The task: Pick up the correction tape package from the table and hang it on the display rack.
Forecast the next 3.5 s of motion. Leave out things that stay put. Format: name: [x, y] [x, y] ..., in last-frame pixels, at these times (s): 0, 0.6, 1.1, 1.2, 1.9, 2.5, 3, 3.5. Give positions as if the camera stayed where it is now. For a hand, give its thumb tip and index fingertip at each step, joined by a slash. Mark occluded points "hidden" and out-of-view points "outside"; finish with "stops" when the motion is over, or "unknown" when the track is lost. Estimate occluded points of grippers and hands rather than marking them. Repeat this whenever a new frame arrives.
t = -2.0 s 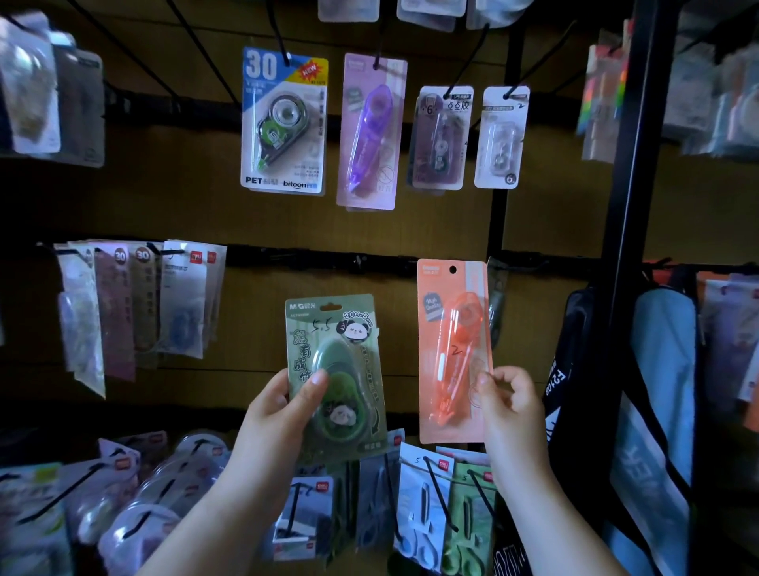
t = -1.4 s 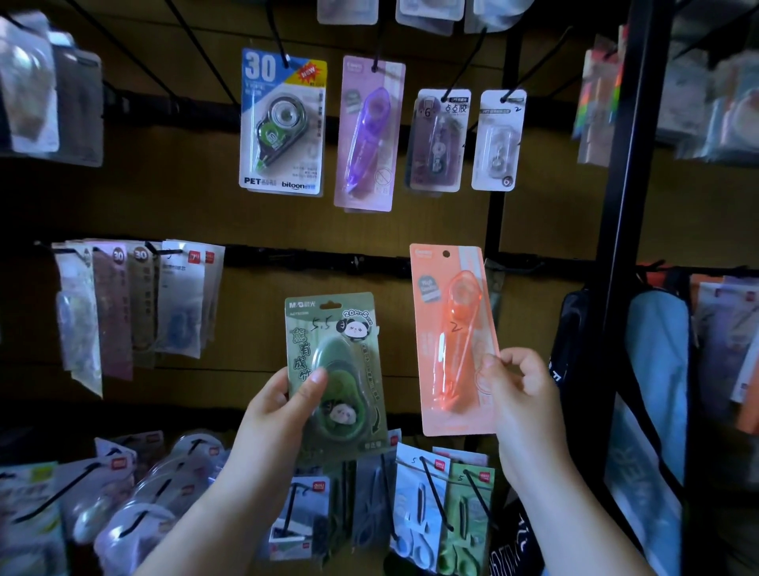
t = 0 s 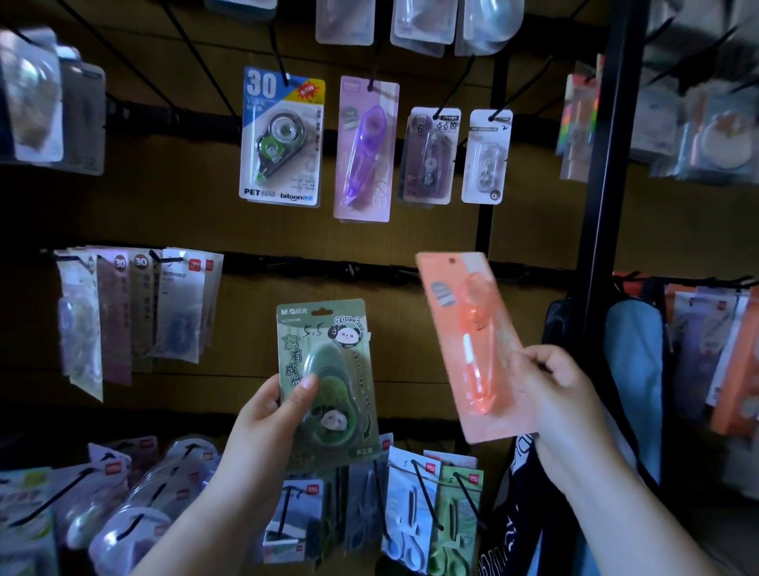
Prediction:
orange correction tape package: [476, 346] [471, 346] [437, 344] [429, 339] [416, 320] stops
dark green correction tape package: [327, 384] [327, 382] [332, 388] [334, 387] [396, 366] [514, 334] [494, 332] [486, 314]
left hand: [317, 378]/[332, 374] [315, 376]/[331, 369] [318, 376]/[333, 376] [324, 375]/[335, 373] [389, 368]/[401, 361] [521, 340]/[487, 293] [495, 340]/[469, 299] [473, 335]/[455, 298]
right hand: [504, 353]/[508, 360] [497, 353]/[496, 354] [465, 350]/[465, 355] [454, 346]/[452, 349] [488, 337]/[483, 341] [544, 287]/[535, 283] [525, 297]/[515, 291] [478, 339]/[508, 306]

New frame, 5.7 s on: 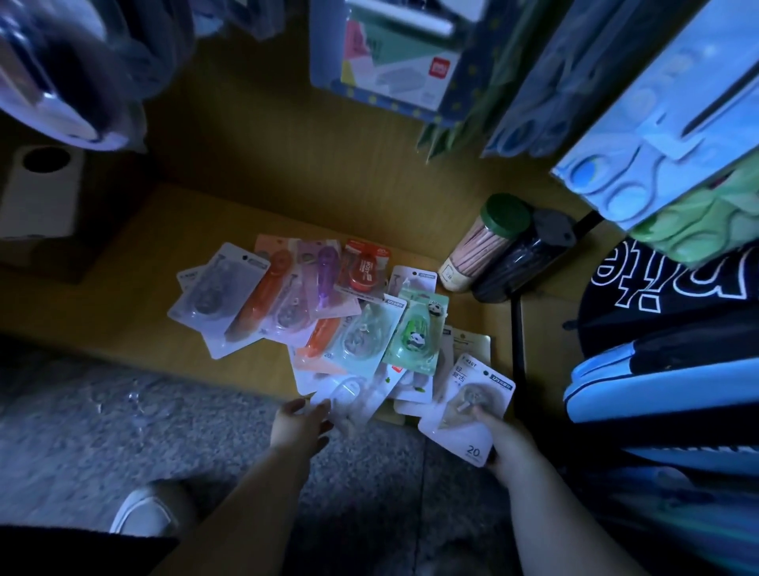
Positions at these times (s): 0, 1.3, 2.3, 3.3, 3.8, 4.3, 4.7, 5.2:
white and beige correction tape package: [467, 409] [386, 332] [400, 394] outside hidden hidden hidden hidden
light green panda correction tape package: [416, 331] [430, 307] [438, 334] [728, 202] hidden hidden hidden hidden
left hand: [328, 400]/[317, 397] [324, 377]/[338, 391] [412, 398]/[402, 377] unknown
right hand: [466, 406]/[465, 411] [401, 346]/[404, 346] [420, 398]/[431, 399] [702, 436]/outside unknown

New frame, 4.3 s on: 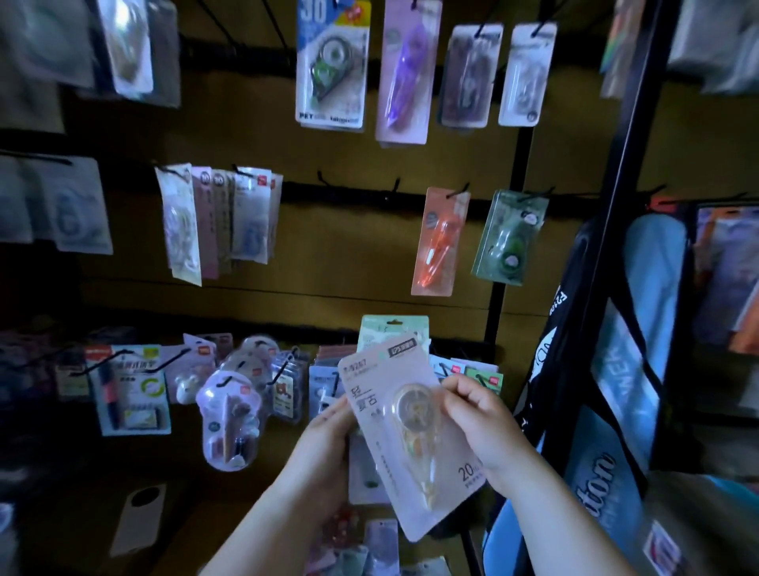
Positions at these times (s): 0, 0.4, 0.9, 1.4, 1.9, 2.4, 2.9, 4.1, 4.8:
white and beige correction tape package: [413, 433] [412, 349] [405, 247] [398, 242] [388, 235] [387, 226] [389, 219] stops
light green panda correction tape package: [394, 334] [346, 308] [321, 285] [320, 281] [305, 288] [315, 293] [369, 290] [536, 234] [525, 242]
white Deli correction tape package: [365, 467] [341, 387] [310, 353] [308, 344] [287, 344] [295, 349] [343, 339] [424, 320] [422, 323]
left hand: [370, 402]/[391, 405] [322, 328]/[343, 323] [288, 298]/[309, 292] [290, 294]/[309, 290] [272, 295]/[292, 289] [279, 299]/[296, 292] [336, 292]/[352, 290] [412, 284]/[425, 288] [410, 287]/[424, 289]
right hand: [428, 387]/[432, 410] [437, 321]/[430, 336] [435, 229]/[426, 241] [425, 226]/[418, 235] [411, 221]/[403, 231] [384, 257]/[399, 244] [390, 267]/[379, 269] [559, 213]/[549, 219] [544, 223]/[536, 229]

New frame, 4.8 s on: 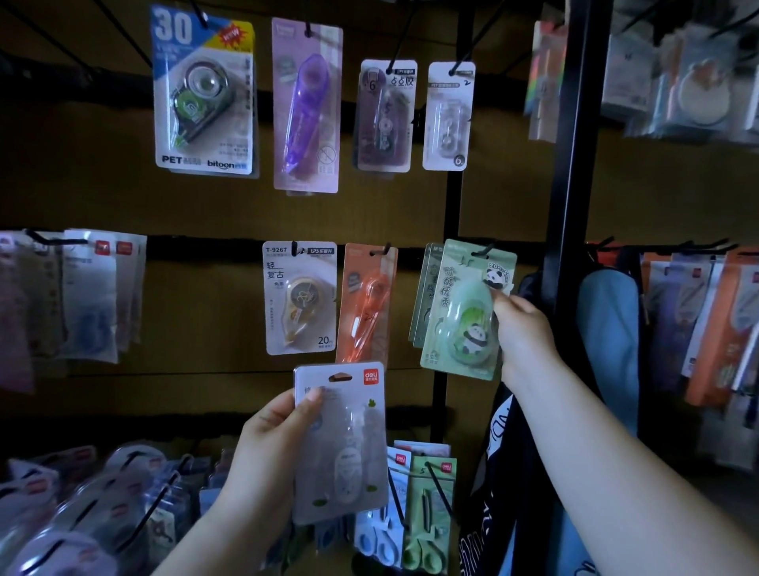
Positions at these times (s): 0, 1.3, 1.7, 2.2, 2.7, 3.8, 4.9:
light green panda correction tape package: [467, 310] [452, 300] stops
white Deli correction tape package: [340, 442] [297, 425] [216, 422] [116, 321] [110, 307] [194, 289] [205, 287]
left hand: [322, 388]/[342, 389] [289, 366]/[312, 367] [221, 368]/[238, 361] [164, 365]/[122, 332] [146, 342]/[105, 301] [200, 317]/[166, 291] [179, 489]/[203, 505]
right hand: [486, 284]/[478, 295] [417, 332]/[431, 308] [272, 361]/[263, 379] [206, 278]/[196, 301] [202, 260]/[192, 282] [241, 277]/[233, 275] [280, 439]/[251, 446]

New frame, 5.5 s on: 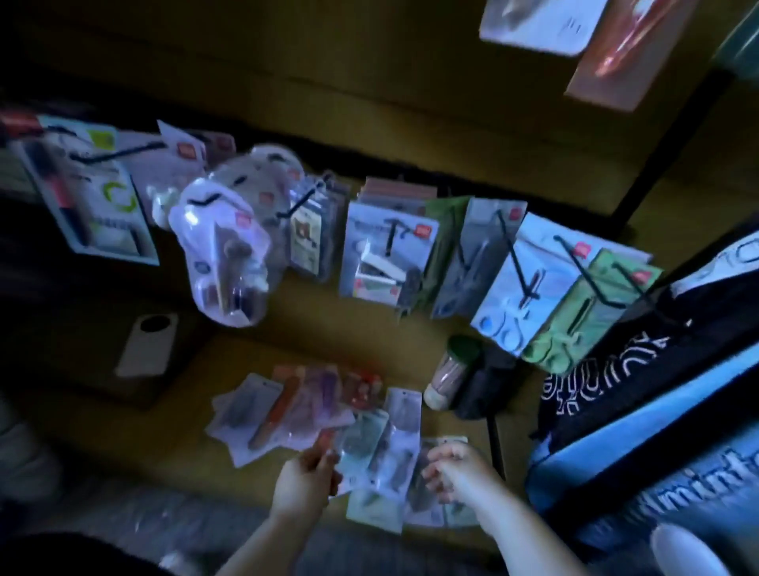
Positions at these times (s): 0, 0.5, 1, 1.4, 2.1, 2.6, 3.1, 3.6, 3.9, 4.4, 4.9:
orange correction tape package: [325, 443] [325, 443] [325, 443] [348, 441] [366, 449] [368, 463] [376, 460] [371, 444] [360, 447] [457, 313] [457, 44]
mint Moon correction tape package: [361, 441] [361, 441] [361, 441] [383, 432] [399, 442] [402, 458] [413, 456] [427, 443] [438, 447] [602, 321] [720, 23]
white Deli correction tape package: [394, 463] [394, 463] [394, 463] hidden hidden [385, 518] [393, 521] [391, 539] outside [489, 515] [513, 311]
left hand: [324, 452]/[337, 466] [332, 457]/[324, 449] [348, 445]/[321, 428] [378, 462]/[370, 444] [370, 460]/[369, 455] [376, 461]/[366, 464] [387, 465]/[379, 455] [394, 465]/[389, 436] [396, 493]/[389, 434] [563, 366]/[512, 303] [528, 102]/[552, 99]
right hand: [441, 464]/[429, 463] [422, 475]/[426, 479] [397, 464]/[415, 463] [390, 456]/[404, 453] [401, 450]/[402, 461] [400, 472]/[395, 464] [408, 473]/[401, 461] [422, 467]/[420, 449] [434, 483]/[432, 455] [587, 390]/[578, 323] [688, 64]/outside

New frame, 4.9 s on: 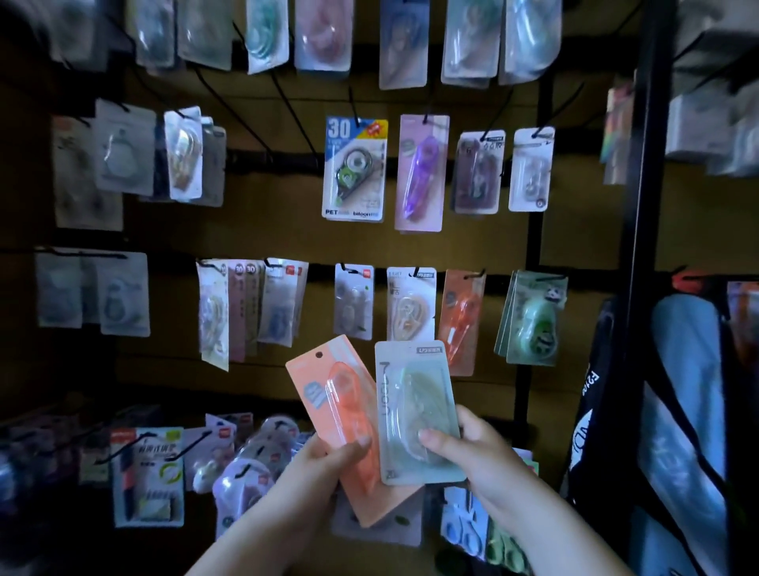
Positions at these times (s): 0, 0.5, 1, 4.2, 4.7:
orange correction tape package: [350, 429] [345, 370] [326, 359] [162, 238] [262, 263]
mint Moon correction tape package: [419, 412] [425, 340] [444, 352] [289, 157] [289, 157]
white Deli correction tape package: [382, 519] [374, 455] [358, 403] [198, 278] [273, 330]
left hand: [371, 445]/[381, 438] [363, 379]/[364, 370] [343, 366]/[340, 356] [184, 251]/[186, 243] [268, 275]/[275, 263]
right hand: [408, 430]/[412, 411] [412, 363]/[418, 346] [432, 372]/[437, 355] [282, 198]/[298, 208] [257, 241]/[263, 230]

